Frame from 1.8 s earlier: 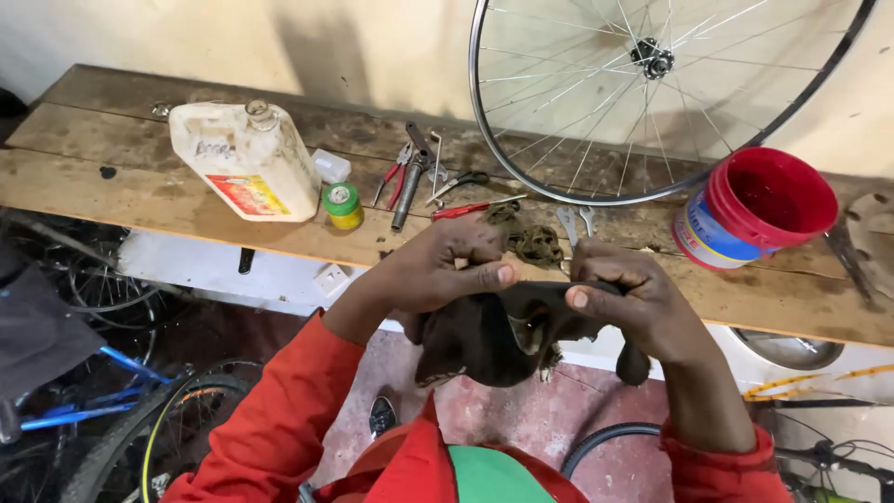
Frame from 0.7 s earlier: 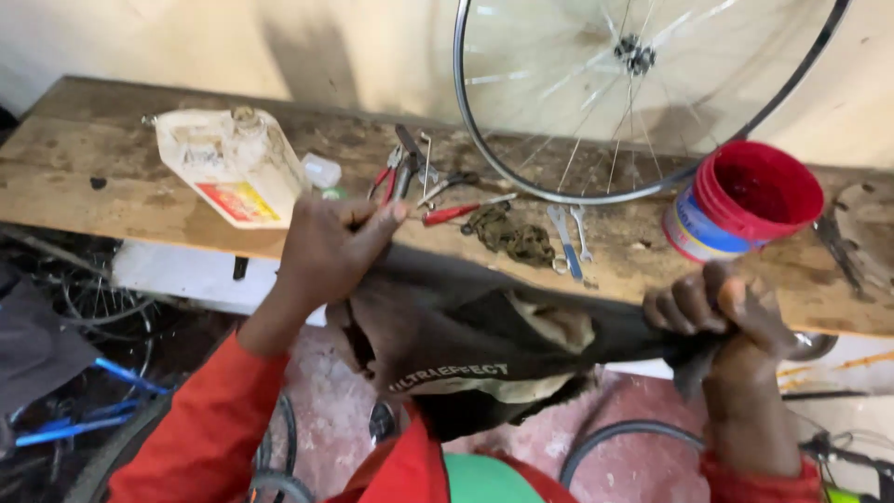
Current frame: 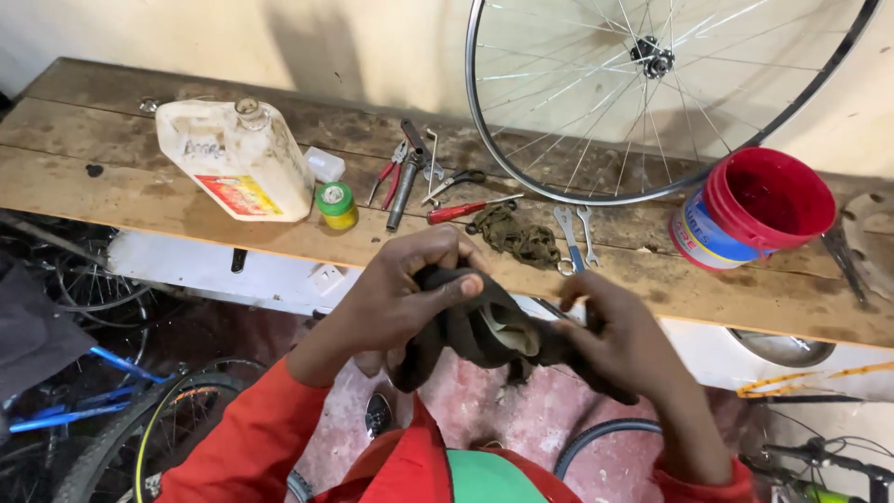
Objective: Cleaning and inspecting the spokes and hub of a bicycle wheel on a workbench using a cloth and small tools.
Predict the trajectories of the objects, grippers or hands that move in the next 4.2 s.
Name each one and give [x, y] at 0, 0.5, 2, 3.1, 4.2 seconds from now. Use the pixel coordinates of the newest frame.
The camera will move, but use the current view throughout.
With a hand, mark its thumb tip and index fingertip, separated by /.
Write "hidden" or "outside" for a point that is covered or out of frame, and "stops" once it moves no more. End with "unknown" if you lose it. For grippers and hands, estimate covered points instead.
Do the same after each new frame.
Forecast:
dark brown and cream garment: [475, 324] [460, 326] [476, 392] [515, 417] [526, 354]
left hand: [484, 283]/[447, 291] [439, 242]/[420, 246] [521, 344]/[518, 323] [545, 360]/[504, 365] [501, 355]/[485, 350]
right hand: [564, 327]/[564, 305] [527, 353]/[546, 376] [507, 344]/[515, 325] [641, 381]/[628, 408] [689, 303]/[686, 322]

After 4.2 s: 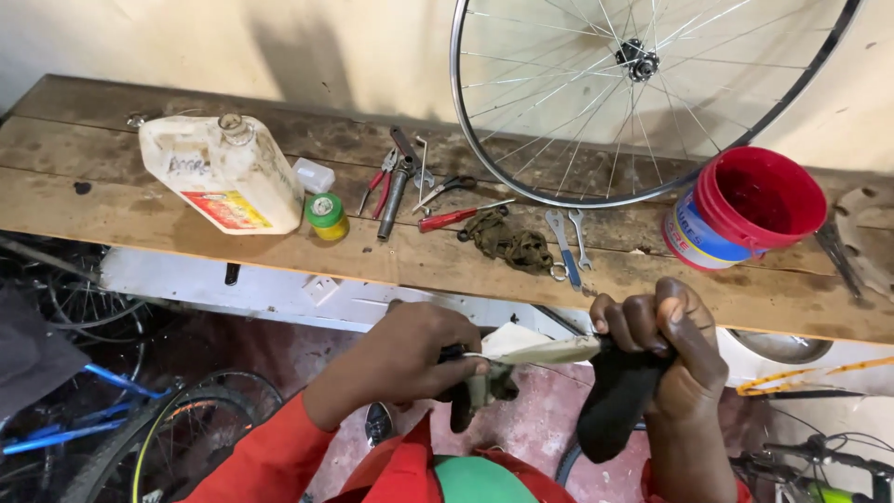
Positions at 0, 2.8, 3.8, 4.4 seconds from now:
dark brown and cream garment: [510, 366] [413, 390] [520, 418] [528, 412]
left hand: [486, 367]/[471, 362] [333, 334]/[250, 364] [513, 387]/[522, 372] [502, 365]/[501, 373]
right hand: [671, 312]/[668, 331] [825, 379]/[796, 396] [656, 415]/[659, 419] [686, 457]/[703, 462]

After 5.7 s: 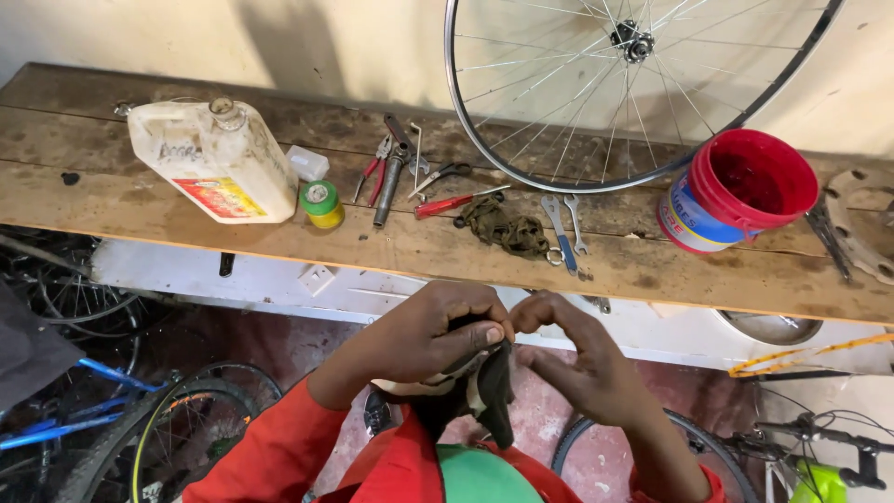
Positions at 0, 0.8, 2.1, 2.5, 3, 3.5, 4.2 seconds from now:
dark brown and cream garment: [454, 388] [437, 373] [433, 374] [424, 379] [425, 389] [413, 411] [382, 428]
small dark cloth scrap: hidden hidden [510, 385] [467, 372] [501, 387] [513, 377] [701, 425]
left hand: [503, 327]/[507, 339] [495, 322]/[501, 337] [482, 320]/[487, 331] [486, 318]/[491, 328] [480, 314]/[479, 321] [487, 328]/[490, 329] [316, 398]/[277, 415]
right hand: [519, 350]/[518, 338] [492, 354]/[487, 337] [518, 330]/[521, 343] [500, 341]/[503, 331] [501, 340]/[513, 355] [548, 353]/[548, 374] [785, 403]/[686, 399]

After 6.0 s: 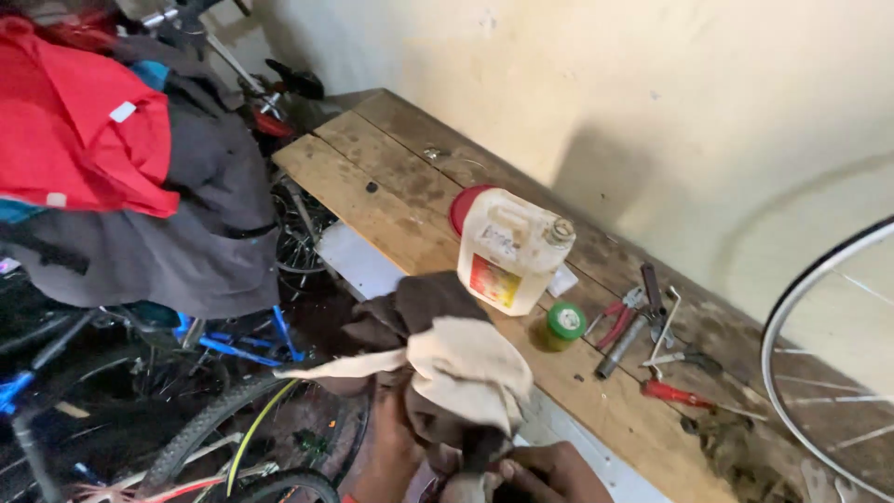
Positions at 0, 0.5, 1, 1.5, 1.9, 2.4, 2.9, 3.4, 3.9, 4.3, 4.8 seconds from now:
dark brown and cream garment: [440, 366] [397, 341] [375, 223] [400, 200] [383, 193] stops
small dark cloth scrap: hidden hidden hidden [426, 249] [486, 285] [533, 388] [593, 401] [530, 434] outside outside outside
left hand: [412, 365]/[417, 354] [371, 321]/[376, 302] [328, 162]/[349, 159] [383, 123]/[379, 136] [479, 266]/[496, 259] [517, 315]/[528, 325] [590, 391]/[607, 402] [570, 352]/[614, 398] outside outside [883, 449]/outside
right hand: [499, 457]/[503, 481] [459, 346]/[452, 354] [399, 241]/[403, 232] [474, 217]/[466, 217] [579, 257]/[561, 250] [559, 409]/[573, 401] [621, 453]/[606, 432] [518, 494]/[571, 433] outside outside outside

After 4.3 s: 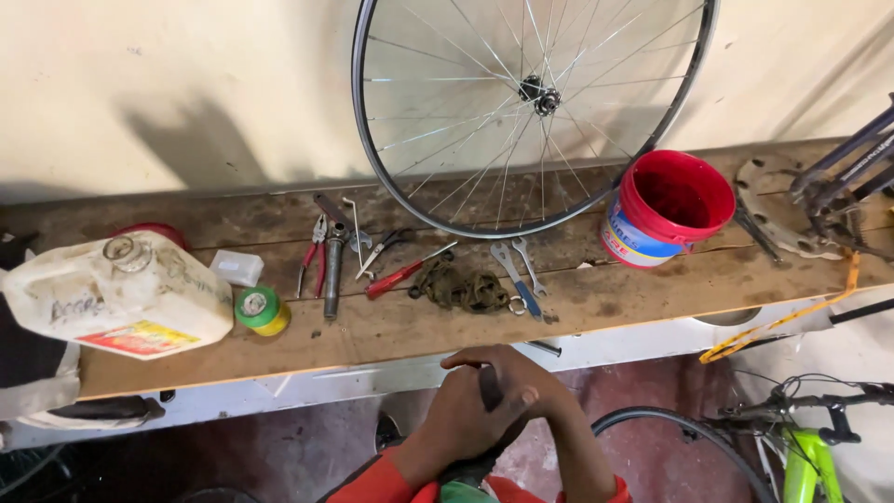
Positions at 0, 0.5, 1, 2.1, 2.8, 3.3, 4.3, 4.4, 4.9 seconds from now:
small dark cloth scrap: [489, 405] [483, 278] [502, 241] [494, 316] [513, 238] [565, 266] [492, 256] [505, 268] [526, 303]
left hand: [530, 391]/[496, 401] [466, 228]/[502, 238] [447, 195]/[508, 198] [501, 179]/[562, 158] [468, 203]/[495, 211] [524, 209]/[544, 214] [449, 207]/[507, 215] [478, 202]/[532, 220] [538, 265]/[539, 283]
right hand: [482, 402]/[448, 368] [453, 292]/[482, 229] [535, 280]/[503, 211] [582, 223]/[546, 220] [495, 285]/[493, 214] [578, 196]/[524, 173] [519, 284]/[505, 223] [510, 283]/[499, 233] [515, 280]/[503, 283]

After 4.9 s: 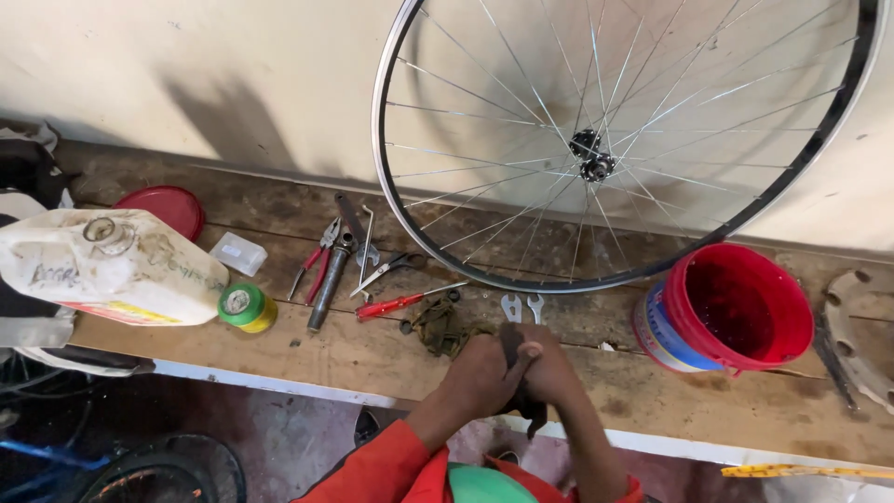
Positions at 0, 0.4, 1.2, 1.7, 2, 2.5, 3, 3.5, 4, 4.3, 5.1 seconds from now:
small dark cloth scrap: [520, 374] [501, 331] [452, 332] [391, 282] [332, 278] [290, 226] [272, 227] stops
crumpled olive rag: [444, 328] [444, 328] [444, 328] [444, 328] [444, 328] [444, 328] [444, 328] [471, 335] [466, 328] [446, 318] [465, 324]
left hand: [534, 352]/[531, 371] [485, 294]/[512, 276] [411, 274]/[476, 276] [370, 283]/[394, 264] [323, 259]/[353, 277] [258, 196]/[226, 209] [405, 292]/[409, 307] [443, 321]/[429, 299] [438, 320]/[445, 312] [424, 296]/[426, 288] [457, 291]/[454, 263]
right hand: [509, 353]/[496, 351] [487, 336]/[489, 298] [432, 326]/[439, 291] [378, 290]/[388, 241] [244, 332]/[301, 261] [390, 303]/[383, 309] [506, 333]/[496, 334] [525, 333]/[524, 333] [482, 319]/[485, 318] [470, 294]/[469, 288] [486, 275]/[479, 278]

